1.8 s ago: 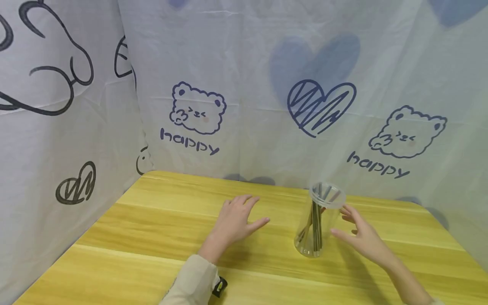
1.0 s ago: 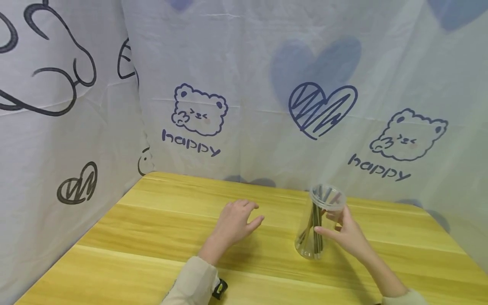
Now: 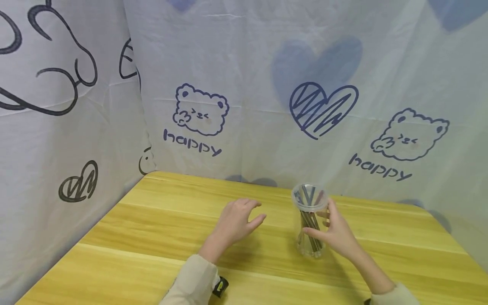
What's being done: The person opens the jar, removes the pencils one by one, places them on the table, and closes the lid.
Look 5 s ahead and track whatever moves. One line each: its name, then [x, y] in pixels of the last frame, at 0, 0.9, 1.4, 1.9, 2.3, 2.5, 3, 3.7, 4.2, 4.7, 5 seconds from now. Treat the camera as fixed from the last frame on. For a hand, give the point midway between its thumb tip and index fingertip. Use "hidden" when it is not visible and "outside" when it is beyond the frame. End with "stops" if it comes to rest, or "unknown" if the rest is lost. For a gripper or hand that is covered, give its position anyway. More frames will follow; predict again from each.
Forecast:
clear round jar lid: [310, 197] [304, 199] [302, 200] [299, 205] stops
left hand: [261, 207] [292, 197] [297, 197] [296, 201] [294, 208] [293, 209] [293, 209] [294, 201] [293, 200] [293, 204] [299, 195]
right hand: [306, 208] [301, 209] [298, 210] [294, 211] stops

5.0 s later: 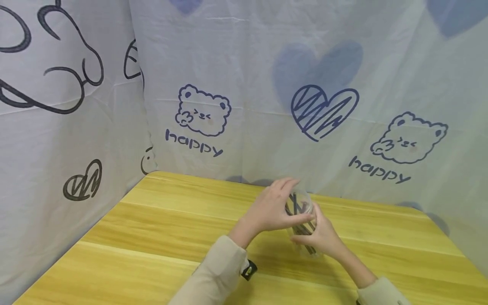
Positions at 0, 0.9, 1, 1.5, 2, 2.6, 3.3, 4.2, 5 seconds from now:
clear round jar lid: [298, 204] [300, 204] [301, 204] [299, 203] [301, 203] [301, 205] [300, 204] [300, 203] [299, 190]
left hand: [301, 195] [299, 198] [299, 197] [297, 201] [300, 197] [297, 199] [295, 205] [302, 194] [300, 185]

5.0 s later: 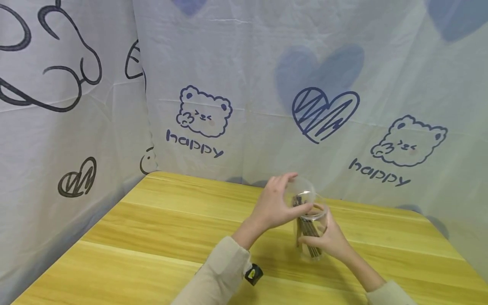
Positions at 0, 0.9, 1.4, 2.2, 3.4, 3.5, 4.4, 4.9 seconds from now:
clear round jar lid: [300, 192] [300, 194] [299, 196] [292, 196] [284, 216] [285, 218] [292, 223] [294, 222]
left hand: [301, 187] [300, 188] [297, 189] [291, 190] [279, 207] [281, 208] [285, 217] [285, 218]
right hand: [301, 216] [314, 215] stops

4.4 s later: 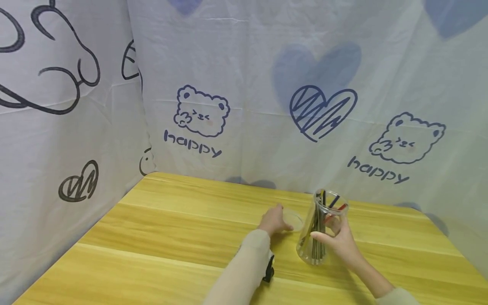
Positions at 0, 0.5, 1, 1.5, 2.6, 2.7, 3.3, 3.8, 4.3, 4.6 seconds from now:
left hand: [284, 216] [284, 217] [283, 213] [283, 207] [288, 198] [288, 197] [308, 189] [321, 190] [321, 194] [327, 198]
right hand: [315, 212] [316, 213] [317, 213] [323, 210] [329, 194] stops

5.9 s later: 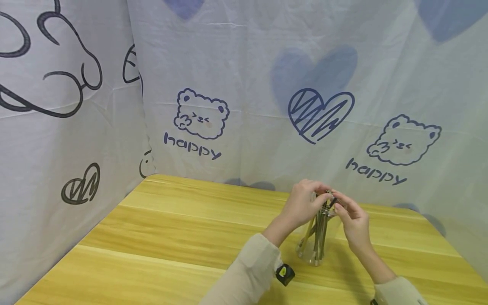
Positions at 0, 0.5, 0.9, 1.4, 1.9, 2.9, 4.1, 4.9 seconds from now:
black pencil with silver end: hidden [322, 213] [322, 208] [322, 201] [316, 191] [293, 170] [291, 196] [286, 213]
left hand: [325, 191] [321, 179] [313, 174] [312, 171] [305, 168] [277, 152] [278, 169] [276, 185]

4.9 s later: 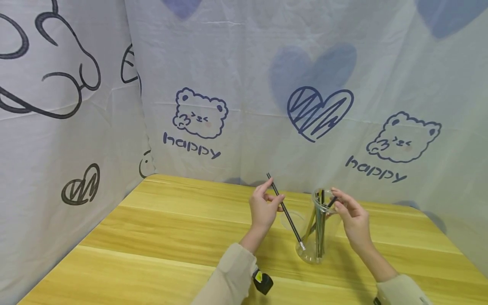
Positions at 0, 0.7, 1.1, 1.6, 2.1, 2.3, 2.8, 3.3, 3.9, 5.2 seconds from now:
black pencil with silver end: [286, 212] [284, 225] [283, 236] [278, 248] [281, 254] [283, 257] [285, 260] [286, 263] stops
left hand: [276, 184] [276, 198] [278, 208] [274, 218] [277, 224] [279, 226] [282, 230] [282, 234] [281, 235] [304, 192]

